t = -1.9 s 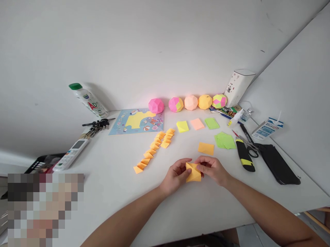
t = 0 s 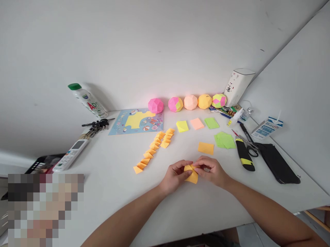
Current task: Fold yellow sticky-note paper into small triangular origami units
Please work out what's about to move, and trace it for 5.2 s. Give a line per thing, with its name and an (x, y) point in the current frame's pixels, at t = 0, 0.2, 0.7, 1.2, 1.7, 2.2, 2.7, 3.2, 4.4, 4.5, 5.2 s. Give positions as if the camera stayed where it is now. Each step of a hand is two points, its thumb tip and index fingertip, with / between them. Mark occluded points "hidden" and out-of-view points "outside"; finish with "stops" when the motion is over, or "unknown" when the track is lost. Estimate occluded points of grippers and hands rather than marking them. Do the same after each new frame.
left hand: (192, 172)/(193, 164) (192, 172)/(194, 164) (193, 171)/(193, 164) (192, 169)/(191, 165) (192, 168)/(191, 171) (192, 168)/(191, 170) (191, 168)/(190, 171) (191, 169)/(192, 170) (191, 169)/(191, 173) stops
right hand: (196, 169)/(193, 168) (196, 170)/(193, 169) (196, 169)/(193, 171) (195, 172)/(191, 169) (196, 170)/(192, 165) (195, 169)/(194, 171) (194, 170)/(194, 171) (194, 170)/(194, 174) (194, 171)/(195, 176) (194, 172)/(196, 177) (199, 168)/(202, 176)

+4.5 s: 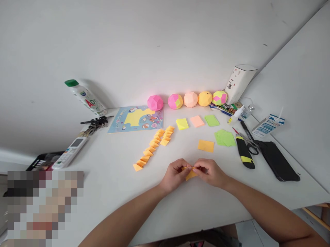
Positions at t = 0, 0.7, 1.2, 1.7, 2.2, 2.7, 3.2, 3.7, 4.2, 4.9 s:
yellow-orange sticky note: (191, 173) (195, 173) (196, 173) (197, 174) (192, 164) (192, 170) (193, 167) (192, 167) stops
left hand: (192, 167)/(192, 171) (192, 166)/(190, 172) (192, 168)/(191, 170) (192, 167)/(186, 174) (191, 164)/(190, 171) (190, 164)/(186, 169) (191, 165)/(190, 167) (191, 167)/(189, 156) (191, 168)/(191, 162) (192, 169)/(193, 163)
right hand: (194, 169)/(196, 174) (199, 166)/(202, 174) (200, 168)/(203, 174) (200, 167)/(204, 173) (198, 166)/(197, 172) (199, 168)/(195, 170) (196, 167)/(192, 165) (197, 166)/(193, 161) (197, 168)/(193, 164) (197, 168)/(193, 165)

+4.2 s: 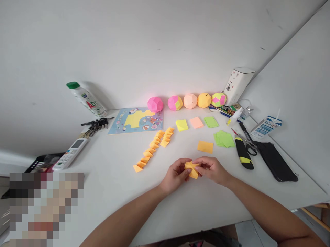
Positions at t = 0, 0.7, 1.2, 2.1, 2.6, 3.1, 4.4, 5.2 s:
left hand: (191, 169)/(191, 162) (192, 169)/(192, 164) (191, 169)/(193, 164) (193, 170)/(193, 165) (192, 169)/(195, 169) (192, 168)/(196, 170) (192, 167)/(195, 168) (192, 169)/(190, 173)
right hand: (196, 169)/(192, 165) (197, 169)/(193, 166) (196, 168)/(193, 165) (196, 170)/(192, 168) (196, 169)/(192, 167) (194, 168)/(193, 166) (194, 167)/(192, 168) (193, 169)/(195, 174)

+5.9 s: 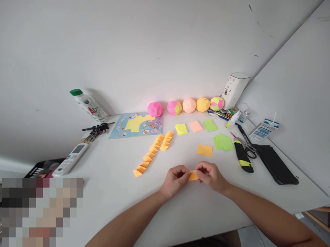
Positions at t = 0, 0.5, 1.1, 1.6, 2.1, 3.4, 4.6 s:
yellow-orange sticky note: (193, 176) (191, 168) (189, 172) (188, 172) (188, 173) (186, 169) (191, 173)
left hand: (192, 173)/(188, 179) (187, 167)/(194, 178) (188, 167)/(189, 179) (186, 167)/(188, 178) (187, 167)/(189, 178) (190, 169)/(187, 181) (190, 170)/(191, 180)
right hand: (195, 171)/(198, 175) (198, 173)/(195, 175) (196, 176)/(190, 177) (193, 182)/(189, 173) (196, 178)/(190, 173) (195, 179)/(187, 178) (193, 173)/(194, 177)

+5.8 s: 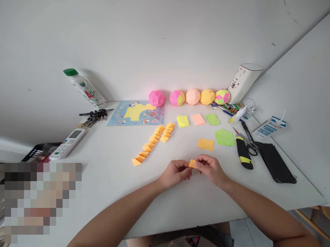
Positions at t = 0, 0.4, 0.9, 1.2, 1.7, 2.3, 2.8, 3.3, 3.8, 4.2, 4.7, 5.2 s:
left hand: (194, 167)/(195, 171) (192, 168)/(191, 176) (191, 165)/(188, 173) (192, 165)/(188, 174) (191, 164)/(188, 173) (188, 159)/(190, 169) (190, 160)/(191, 160) (190, 163)/(193, 159) (193, 168)/(196, 160) (192, 166)/(196, 159) (194, 170)/(198, 162) (194, 170)/(196, 164)
right hand: (195, 163)/(195, 166) (194, 163)/(195, 167) (192, 167)/(192, 167) (193, 168)/(194, 170) (195, 168)/(198, 172) (198, 164)/(194, 166) (196, 168)/(192, 171) (196, 167)/(191, 170) (194, 166)/(194, 167) (193, 167)/(195, 157) (197, 173)/(192, 160) (198, 171)/(192, 159)

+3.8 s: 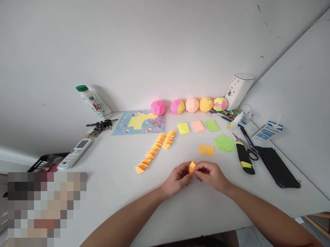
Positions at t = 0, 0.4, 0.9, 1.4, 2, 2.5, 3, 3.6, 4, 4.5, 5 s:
left hand: (194, 174)/(197, 166) (193, 172)/(197, 165) (195, 176)/(199, 168) (195, 176)/(197, 170) (194, 171)/(188, 174) (191, 167)/(190, 173) (193, 171)/(195, 170) (193, 172)/(196, 165) (193, 172)/(200, 167) (194, 175)/(200, 169) (193, 174)/(198, 166)
right hand: (195, 172)/(196, 173) (194, 173)/(196, 163) (199, 180)/(193, 166) (199, 177)/(193, 165) (198, 171)/(196, 170) (194, 180)/(191, 177) (198, 172)/(193, 173) (197, 173)/(191, 174) (195, 173)/(196, 176) (194, 175)/(198, 171) (195, 173)/(199, 172)

